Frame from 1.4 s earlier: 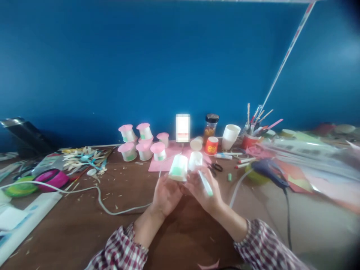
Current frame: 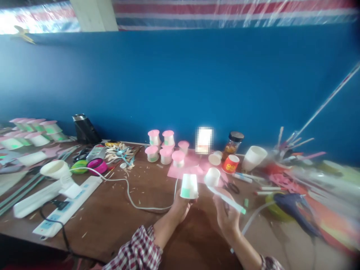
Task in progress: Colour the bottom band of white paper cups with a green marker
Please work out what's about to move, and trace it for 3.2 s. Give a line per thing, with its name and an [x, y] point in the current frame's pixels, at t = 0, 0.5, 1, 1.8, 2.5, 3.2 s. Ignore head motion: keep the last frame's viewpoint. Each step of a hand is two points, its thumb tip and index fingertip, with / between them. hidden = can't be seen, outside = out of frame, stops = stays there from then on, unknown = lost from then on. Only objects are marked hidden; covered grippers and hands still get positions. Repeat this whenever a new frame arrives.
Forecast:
green marker: [227, 200] [224, 192] [219, 202] [216, 201] stops
left hand: [199, 194]/[194, 192] [200, 187]/[198, 188] stops
right hand: [217, 197]/[214, 194] [214, 189]/[211, 189] [208, 199]/[205, 197] stops

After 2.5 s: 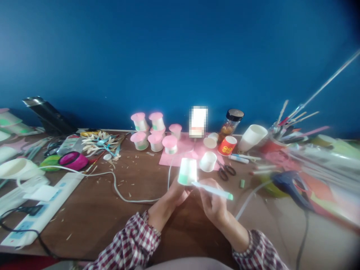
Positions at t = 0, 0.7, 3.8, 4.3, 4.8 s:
green marker: [213, 191] [213, 190] [216, 185] stops

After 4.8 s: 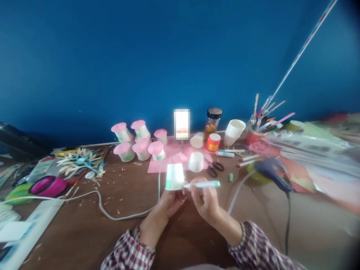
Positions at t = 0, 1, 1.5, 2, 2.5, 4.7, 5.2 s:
white paper cup with green band: [175, 177] [168, 175] [171, 177] [171, 176] hidden [172, 177] [172, 177]
green marker: [203, 184] [212, 184] [207, 196] [201, 198] [205, 192] [200, 194] [200, 193]
left hand: [185, 179]/[182, 179] [177, 179]/[175, 179] [179, 176]/[176, 172] [179, 177]/[176, 177] unknown
right hand: [193, 186]/[191, 189] [201, 183]/[199, 182] [194, 193]/[192, 193] [190, 196]/[187, 196] [194, 191]/[192, 191] [188, 192]/[186, 192] [190, 192]/[187, 193]

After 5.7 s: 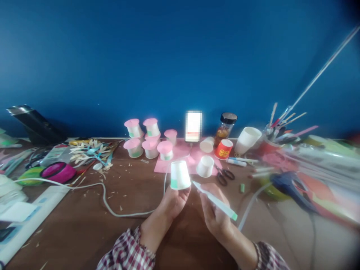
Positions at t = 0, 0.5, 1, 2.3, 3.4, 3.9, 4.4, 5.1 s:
green marker: [215, 200] [215, 200] [213, 202] [207, 204] [211, 202] [214, 202] [222, 197] [223, 196]
right hand: [203, 195]/[200, 189] [204, 195]/[201, 188] [204, 192]/[200, 186] [196, 194]/[197, 187] [199, 192]/[201, 184] [204, 191]/[201, 183] [208, 193]/[203, 187] [211, 190]/[208, 185]

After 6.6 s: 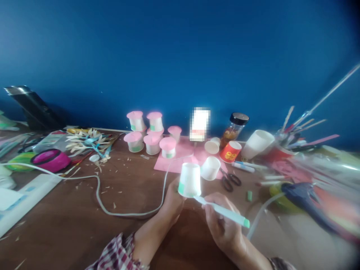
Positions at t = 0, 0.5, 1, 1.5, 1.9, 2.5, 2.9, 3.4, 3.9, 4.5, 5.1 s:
white paper cup with green band: [190, 181] [189, 180] [189, 180] [196, 186] [198, 193] [242, 174] [236, 170] stops
green marker: [223, 211] [222, 210] [230, 211] [236, 192] [233, 196] [270, 183] [256, 176] [253, 175] [272, 197] [267, 201] [262, 196]
left hand: [193, 190]/[190, 186] [193, 189]/[189, 189] [192, 188]/[190, 188] [204, 194]/[201, 187] [206, 196]/[206, 187] [201, 190]/[200, 184] [203, 192]/[201, 186] [203, 193]/[201, 187] [204, 192]/[201, 187] [214, 174]/[209, 155] [219, 152]/[218, 152]
right hand: [208, 205]/[204, 204] [207, 204]/[204, 203] [213, 205]/[208, 201] [223, 182]/[219, 177] [217, 191]/[216, 181] [250, 179]/[258, 170] [243, 172]/[248, 165] [243, 171]/[247, 164] [262, 183]/[261, 177] [254, 189]/[257, 182] [253, 187]/[252, 181]

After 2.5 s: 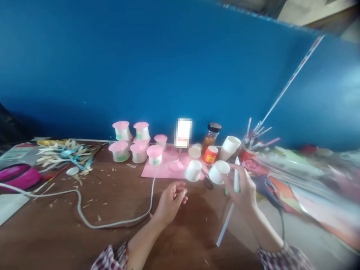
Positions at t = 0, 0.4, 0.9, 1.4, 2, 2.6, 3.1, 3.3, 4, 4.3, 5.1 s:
green marker: [237, 175] [228, 172] [227, 172] [238, 186] [235, 189] [232, 187] [232, 187] [231, 188] [229, 188] [232, 187] [251, 141]
left hand: [186, 190]/[185, 185] [188, 191]/[186, 187] [188, 192]/[186, 188] [188, 191]/[186, 188] [197, 175]/[192, 159] [200, 155]/[199, 156] [204, 137]/[204, 144] [198, 128]/[201, 139] unknown
right hand: [223, 175]/[228, 167] [219, 170]/[222, 165] [219, 169]/[222, 164] [231, 177]/[230, 172] [226, 182]/[227, 176] [226, 181]/[224, 176] [226, 185]/[226, 175] [225, 184]/[224, 176] [223, 185]/[220, 179] [226, 182]/[223, 176] [242, 142]/[242, 138]

